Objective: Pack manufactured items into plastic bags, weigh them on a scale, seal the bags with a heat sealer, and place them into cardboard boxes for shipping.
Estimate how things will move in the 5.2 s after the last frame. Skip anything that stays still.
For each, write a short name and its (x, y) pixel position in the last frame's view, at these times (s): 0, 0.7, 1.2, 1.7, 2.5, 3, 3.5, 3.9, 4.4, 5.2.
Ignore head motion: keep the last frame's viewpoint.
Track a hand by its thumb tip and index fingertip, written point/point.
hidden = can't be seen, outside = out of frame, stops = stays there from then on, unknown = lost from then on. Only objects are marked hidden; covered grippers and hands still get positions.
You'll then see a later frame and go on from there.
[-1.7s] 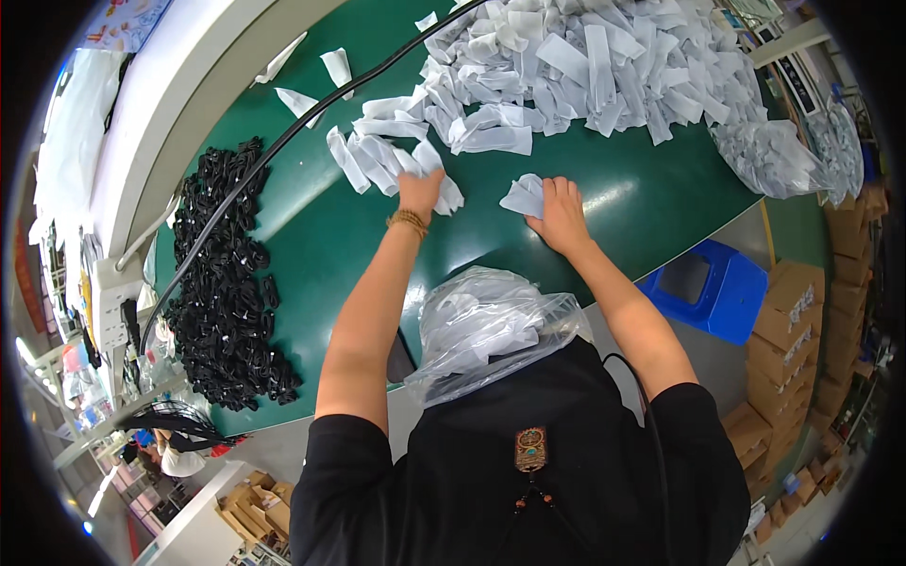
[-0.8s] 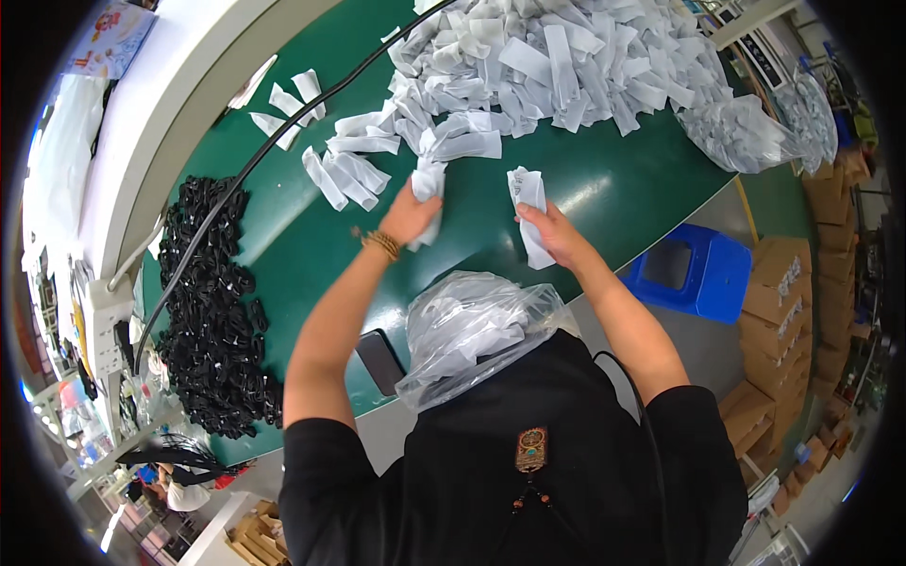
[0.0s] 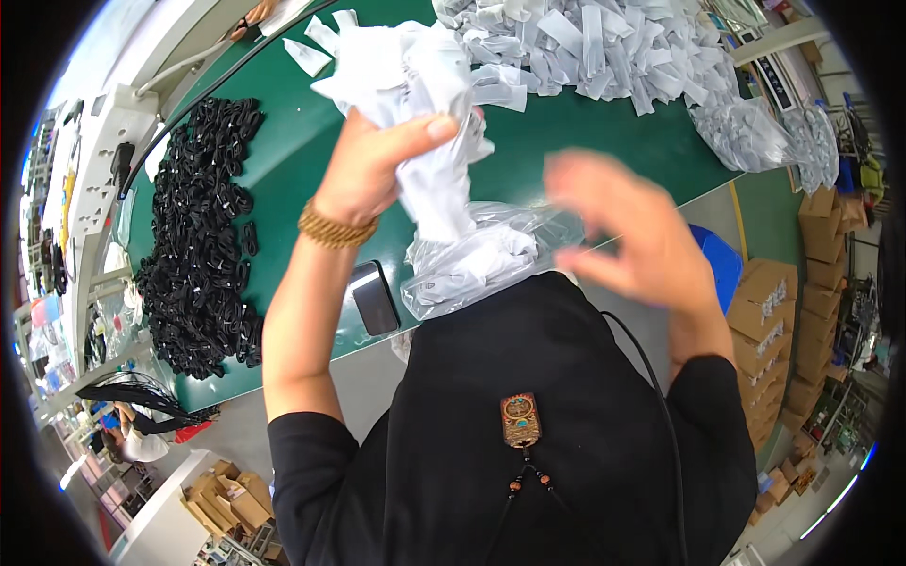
clear plastic bag of white packets: (481, 262) (496, 248) (498, 264) (498, 264) (498, 264) (472, 244) (487, 252) (497, 245) (481, 258) (553, 186)
bunch of white packets: (413, 113) (496, 245) hidden hidden hidden hidden hidden hidden hidden hidden
bunch of white packets: (495, 88) (495, 88) (482, 82) (483, 123) (478, 136) (490, 272) (464, 288) hidden hidden hidden
small bunch of white packets: (380, 98) (380, 98) (380, 98) (364, 122) (468, 145) hidden hidden hidden hidden hidden
left hand: (462, 125)/(464, 78) (527, 277)/(500, 199) (414, 154)/(428, 154) (391, 110)/(353, 104) (477, 176)/(415, 106) (445, 274)/(439, 256) (419, 277)/(406, 257) (424, 292)/(406, 262) (410, 285)/(403, 260) (419, 156)/(424, 155)
right hand: (564, 266)/(549, 186) (568, 301)/(578, 298) (503, 108)/(492, 78) (502, 147)/(494, 115) (469, 158)/(456, 114) (534, 280)/(496, 240) (491, 292)/(461, 267) (465, 288)/(446, 239) (540, 308)/(508, 257) (665, 201)/(679, 205)

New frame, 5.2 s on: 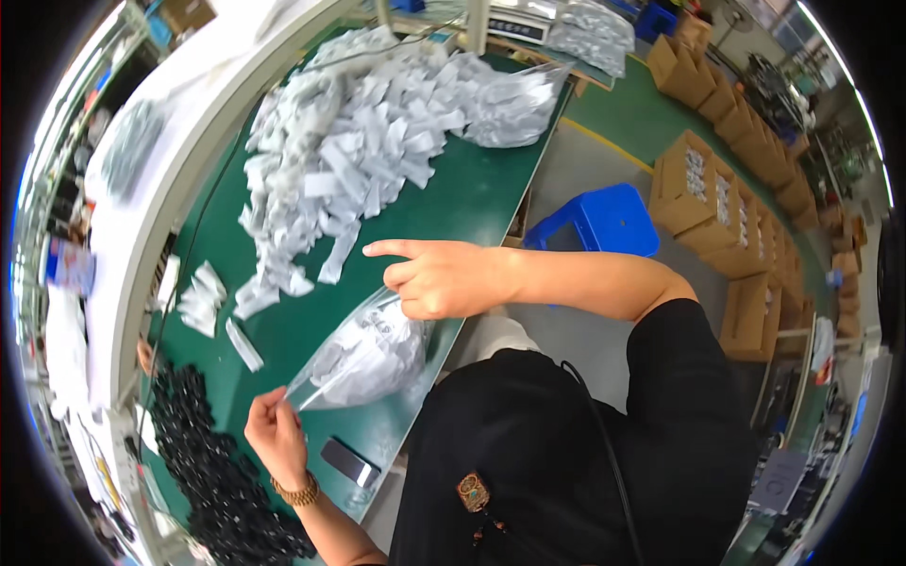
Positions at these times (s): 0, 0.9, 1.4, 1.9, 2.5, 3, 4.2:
clear plastic bag of white packets: (368, 354) (638, 156) (685, 175) (687, 127) (695, 76) (685, 26) outside
left hand: (280, 397)/(283, 394) (568, 132)/(571, 134) (644, 142)/(646, 142) (646, 89)/(646, 91) (664, 42)/(663, 43) outside outside
right hand: (430, 306)/(438, 301) (713, 173)/(712, 165) (745, 183)/(745, 175) (746, 142)/(747, 135) (737, 85)/(739, 81) (717, 27)/(716, 23) outside

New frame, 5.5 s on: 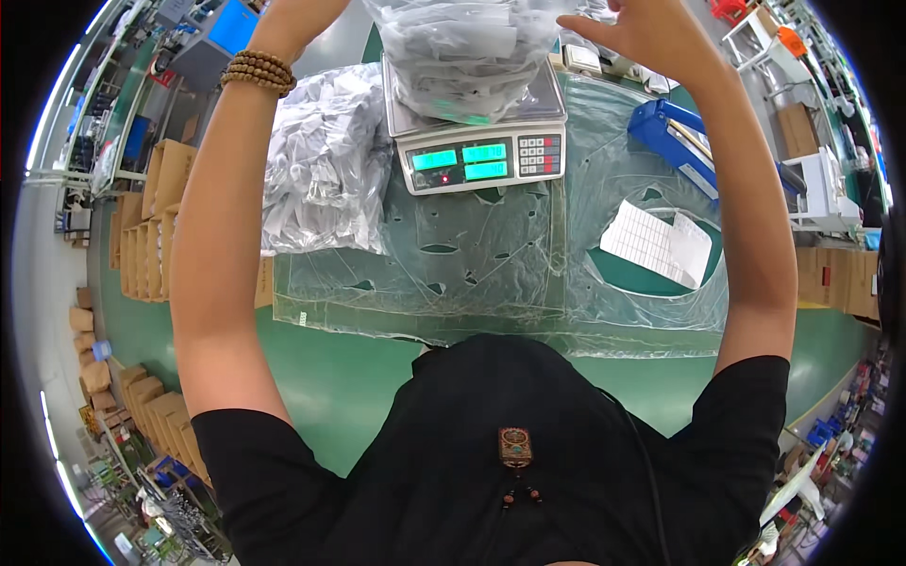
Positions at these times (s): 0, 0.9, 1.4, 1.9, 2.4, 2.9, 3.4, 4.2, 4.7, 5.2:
clear plastic bag of white packets: (464, 54) (717, 169) (691, 225) (677, 224) (716, 238) (681, 201) (681, 202) (714, 205) stops
blue heat sealer lever: (715, 123) (715, 123) (715, 123) (715, 123) (715, 123) (715, 123) (715, 123) (711, 143) (714, 144) (726, 144)
left hand: outside (652, 11)/(620, 18) (647, 161)/(623, 155) (623, 162)/(623, 161) (673, 156)/(663, 157) (651, 116)/(640, 119) (643, 109)/(635, 111) (718, 171)/(729, 164) (720, 176)/(729, 170) (717, 169)/(729, 159)
right hand: (578, 28)/outside (774, 177)/(780, 178) (736, 249)/(745, 250) (726, 232)/(715, 226) (764, 246)/(752, 244) (727, 172)/(727, 175) (723, 177)/(728, 183) (720, 170)/(717, 169) (730, 169)/(721, 168) (732, 159)/(725, 160)

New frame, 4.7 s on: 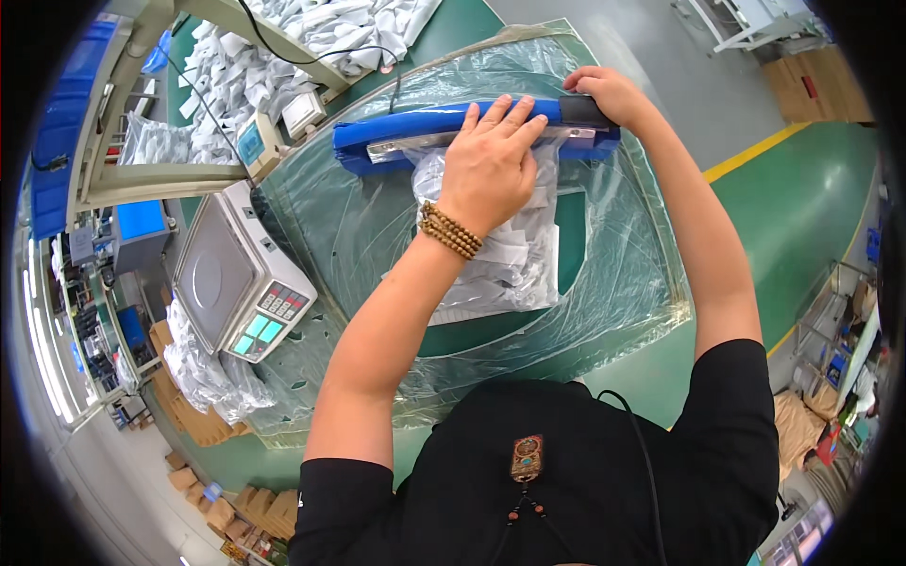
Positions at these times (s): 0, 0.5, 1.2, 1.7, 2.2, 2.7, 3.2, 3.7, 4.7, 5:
clear plastic bag of white packets: (498, 238) (498, 238) (483, 219) (484, 226) (425, 348) (378, 401) (378, 401) (378, 401) (378, 401) (406, 372)
white label sheet: (493, 311) (493, 311) (493, 311) (493, 311) (493, 311) (466, 285) (489, 300) (461, 345) (521, 274) (533, 289)
left hand: (527, 144)/(542, 118) (519, 133)/(534, 99) (424, 172)/(438, 165) (459, 201)/(439, 163) (420, 355)/(366, 309) (334, 376)/(317, 367) (509, 315)/(509, 299) (506, 332)/(512, 322) (412, 416)/(392, 407) (380, 391)/(365, 380)
right hand: (580, 83)/(570, 87) (573, 68)/(570, 72) (538, 177)/(540, 167) (523, 202)/(540, 164) (474, 313)/(489, 265) (487, 258)/(488, 227) (534, 279)/(522, 271) (523, 331)/(515, 322) (595, 234)/(586, 211) (447, 321)/(443, 296)

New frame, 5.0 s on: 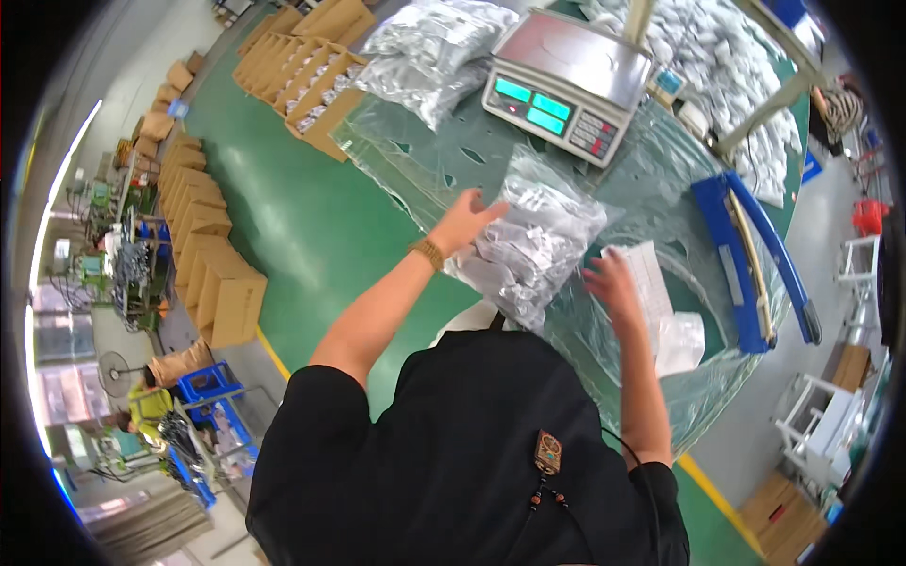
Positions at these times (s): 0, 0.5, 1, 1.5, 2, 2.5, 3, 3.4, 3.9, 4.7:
clear plastic bag of white packets: (535, 238) (462, 185) (398, 125) (377, 151) (384, 130) (390, 98) stops
clear plastic bag of white packets: outside outside outside outside outside outside outside outside outside (296, 8)
left hand: (507, 217)/(489, 198) (463, 210)/(446, 185) (373, 152)/(375, 151) (367, 186)/(371, 176) (318, 177)/(340, 167) (344, 84)/(356, 81) (441, 31)/(452, 29) outside outside outside
right hand: (608, 261)/(606, 252) (468, 180)/(491, 152) (385, 110)/(402, 98) (379, 115)/(371, 80) (396, 164)/(409, 138) (416, 136)/(443, 121) (403, 146)/(424, 146) (347, 144)/(350, 159) (318, 168)/(317, 176) (253, 74)/(300, 82)

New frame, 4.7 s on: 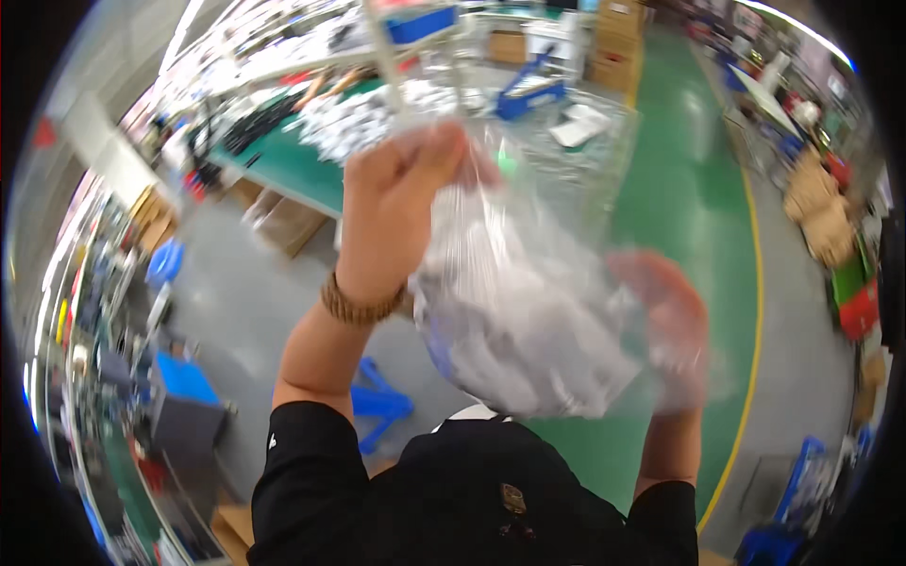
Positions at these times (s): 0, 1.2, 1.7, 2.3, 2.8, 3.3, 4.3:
clear plastic bag of white packets: (517, 297) (669, 112) (585, 102) (588, 99) (584, 92) (560, 110) (553, 111)
left hand: (437, 124)/(470, 163) (619, 72)/(619, 85) (543, 93)/(548, 104) (549, 102)/(550, 106) (553, 99)/(555, 100) (501, 104)/(503, 111) (492, 109)/(492, 112)
right hand: (666, 306)/(635, 250) (687, 78)/(680, 84) (593, 80)/(591, 90) (608, 83)/(604, 87) (608, 70)/(606, 75) (546, 78)/(548, 83) (541, 86)/(543, 87)

